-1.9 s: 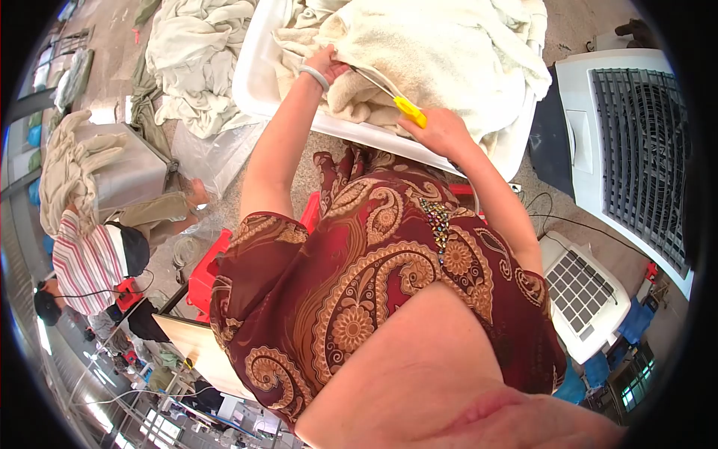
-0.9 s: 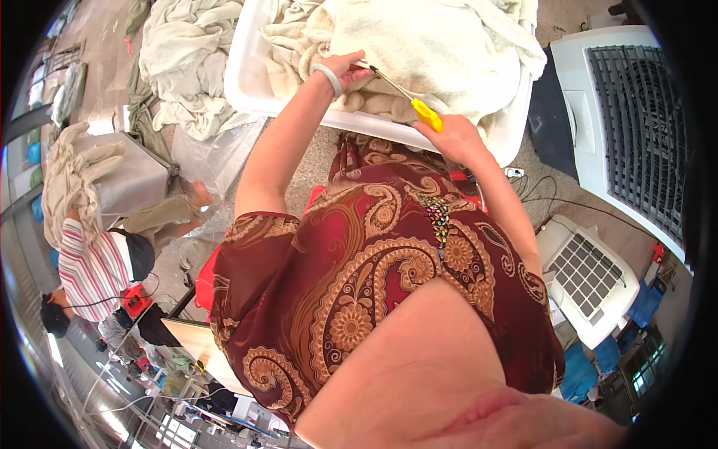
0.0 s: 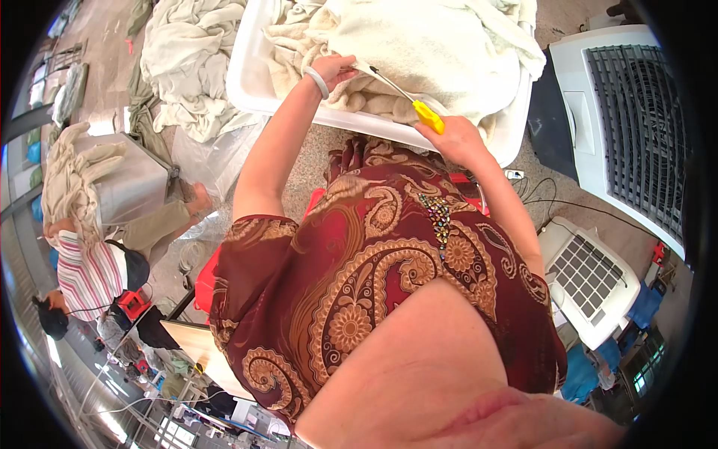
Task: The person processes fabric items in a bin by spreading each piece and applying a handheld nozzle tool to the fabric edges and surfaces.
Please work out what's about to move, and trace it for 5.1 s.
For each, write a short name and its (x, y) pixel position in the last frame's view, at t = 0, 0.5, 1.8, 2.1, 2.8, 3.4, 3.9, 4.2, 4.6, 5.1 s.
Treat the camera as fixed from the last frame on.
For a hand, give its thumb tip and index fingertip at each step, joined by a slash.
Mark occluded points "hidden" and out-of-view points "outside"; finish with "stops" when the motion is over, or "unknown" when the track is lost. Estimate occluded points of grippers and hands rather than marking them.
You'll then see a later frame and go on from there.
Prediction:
yellow air blow gun with metal nozzle: (426, 114) (415, 108) (431, 129) (428, 125) (467, 154) (452, 144) (452, 137) (458, 142) (485, 161) (488, 164)
cream fleece garment: (426, 52) (424, 47) (419, 59) (414, 59) (425, 63) (412, 59) (415, 57) (420, 56) stops
left hand: (349, 53)/(353, 57) (347, 52)/(349, 58) (374, 68)/(373, 75) (367, 67)/(366, 74) (399, 84)/(399, 95) (396, 76)/(398, 80) (390, 76)/(392, 79) (394, 76)/(392, 78) (420, 99)/(418, 103) (442, 99)/(441, 102)
right hand: (419, 128)/(436, 137) (408, 120)/(431, 131) (425, 140)/(444, 149) (421, 138)/(442, 147) (460, 165)/(470, 172) (445, 154)/(460, 166) (446, 148)/(462, 162) (453, 152)/(468, 163) (480, 170)/(485, 179) (483, 175)/(488, 182)

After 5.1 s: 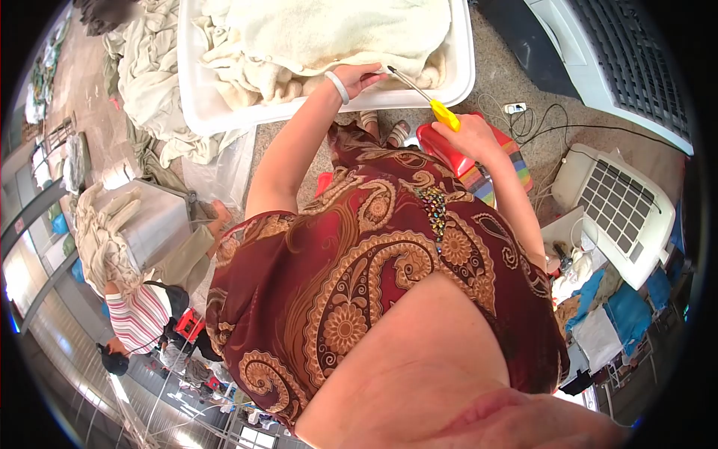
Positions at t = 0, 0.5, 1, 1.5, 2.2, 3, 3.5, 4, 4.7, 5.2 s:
yellow air blow gun with metal nozzle: (444, 113) (442, 114) (440, 112) (436, 115) (503, 81) (487, 66) hidden hidden (497, 61) (513, 74)
cream fleece garment: (342, 27) (346, 28) (346, 26) (349, 26) outside outside hidden hidden (326, 16) outside
left hand: (378, 61)/(381, 64) (377, 59)/(377, 63) (370, 57)/(371, 60) (368, 59)/(367, 61) (432, 15)/(427, 0) outside unknown
right hand: (440, 127)/(453, 132) (435, 127)/(456, 135) (434, 125)/(457, 134) (431, 127)/(453, 135) (491, 86)/(496, 105) (474, 73)/(482, 91) unknown

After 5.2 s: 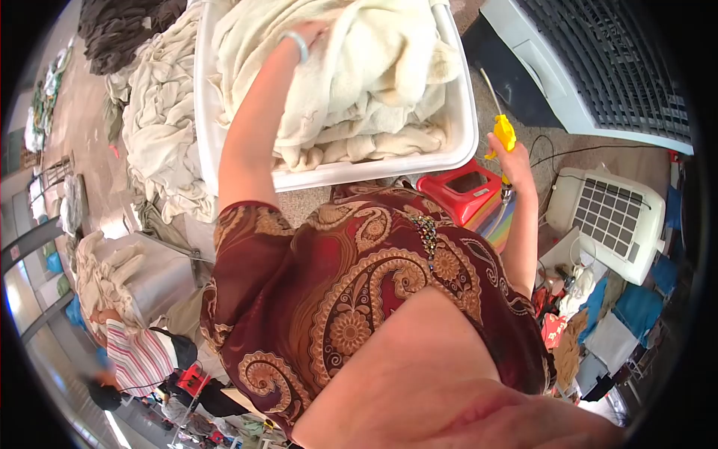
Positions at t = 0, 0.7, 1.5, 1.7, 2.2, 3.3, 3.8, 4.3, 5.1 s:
yellow air blow gun with metal nozzle: (504, 131) (436, 101) (408, 78) (401, 65) (374, 56) (376, 57) (346, 73) (348, 70) (325, 101)
cream fleece garment: (342, 62) (323, 69) (331, 76) (335, 74) (332, 77) (325, 77) (320, 80) (323, 79) (318, 82)
left hand: (328, 20)/(331, 26) (289, 113)/(293, 100) (331, 31)/(328, 24) (319, 18)/(316, 22) (322, 22)/(319, 25) (301, 17)/(307, 32) (294, 49)/(292, 53) (295, 47)/(292, 51) (279, 91)/(281, 84)
right hand: (490, 136)/(492, 151) (424, 114)/(440, 123) (398, 88)/(418, 98) (391, 76)/(413, 85) (369, 68)/(398, 77) (368, 69)/(396, 77) (342, 87)/(373, 90) (344, 84)/(375, 87) (325, 116)/(354, 113)

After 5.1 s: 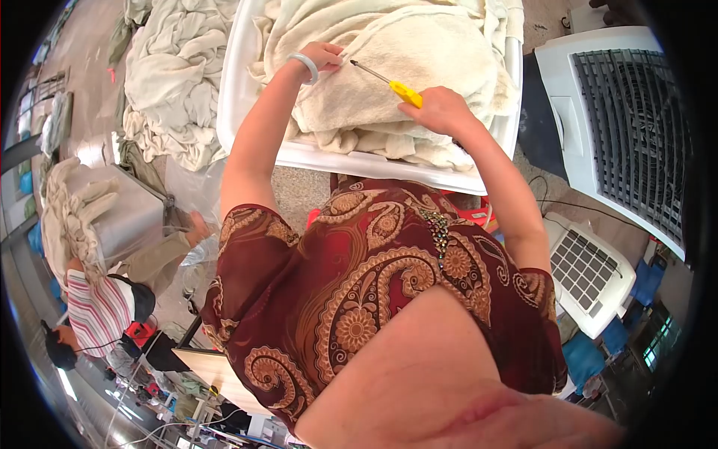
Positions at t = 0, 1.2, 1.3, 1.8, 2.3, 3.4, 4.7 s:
yellow air blow gun with metal nozzle: (405, 93) (410, 87) (410, 87) (403, 91) (404, 88) (378, 113) (369, 111)
left hand: (343, 59)/(345, 52) (334, 38)/(338, 51) (338, 43)/(340, 52) (340, 53)/(340, 51) (345, 54)/(342, 52) (325, 80)/(325, 76) (323, 79)/(325, 73)
right hand: (403, 109)/(428, 117) (408, 104)/(432, 112) (410, 105)/(433, 112) (403, 108)/(428, 114) (405, 106)/(429, 108) (377, 129)/(402, 132) (367, 127)/(395, 131)

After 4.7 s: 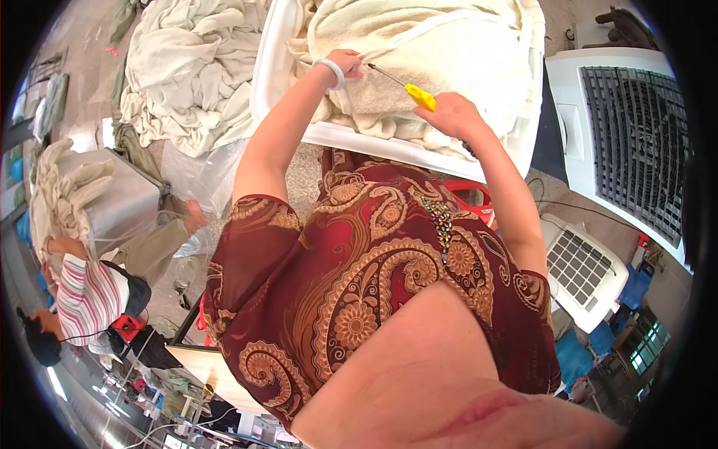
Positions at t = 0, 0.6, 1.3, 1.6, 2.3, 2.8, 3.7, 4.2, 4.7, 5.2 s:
yellow air blow gun with metal nozzle: (420, 97) (423, 100) (426, 105) (460, 115) (517, 92) (461, 84) (466, 134) (456, 121) (425, 126) (366, 128)
cream fleece garment: (426, 58) (425, 61) (417, 44) (422, 19) (438, 43) (238, 344) hidden hidden hidden hidden
left hand: (363, 62)/(363, 57) (362, 52)/(360, 59) (355, 71)/(352, 68) outside (350, 51)/(352, 41) outside unknown

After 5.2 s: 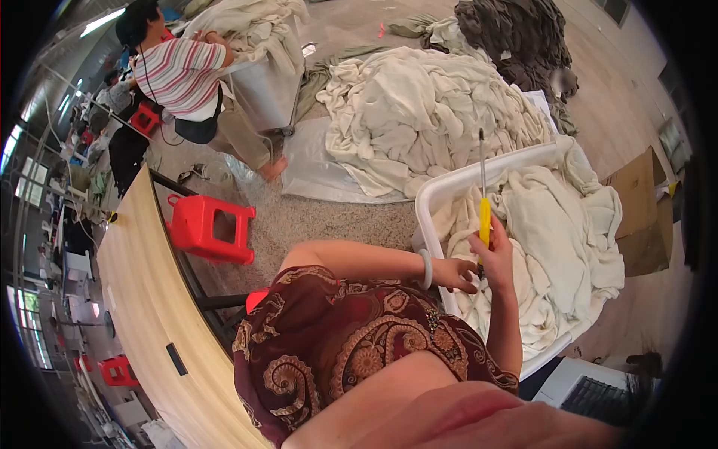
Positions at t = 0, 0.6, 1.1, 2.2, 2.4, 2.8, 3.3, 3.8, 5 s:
yellow air blow gun with metal nozzle: (485, 218) (433, 176) (421, 186) (403, 199) (406, 199) (406, 204) (399, 200) (392, 201) (406, 216)
left hand: (474, 288)/(473, 277) (356, 148)/(358, 145) (127, 132)/(127, 120) (48, 320)/(30, 308) (52, 307)/(34, 294) (36, 253)/(18, 242) (50, 208)/(28, 193) (47, 194)/(22, 177) (134, 42)/outside
right hand: (472, 239)/(485, 213) (422, 196)/(433, 169) (415, 206)/(422, 177) (401, 217)/(404, 187) (403, 218)/(407, 189) (403, 222)/(408, 193) (395, 218)/(401, 191) (391, 219)/(394, 192) (399, 232)/(412, 208)

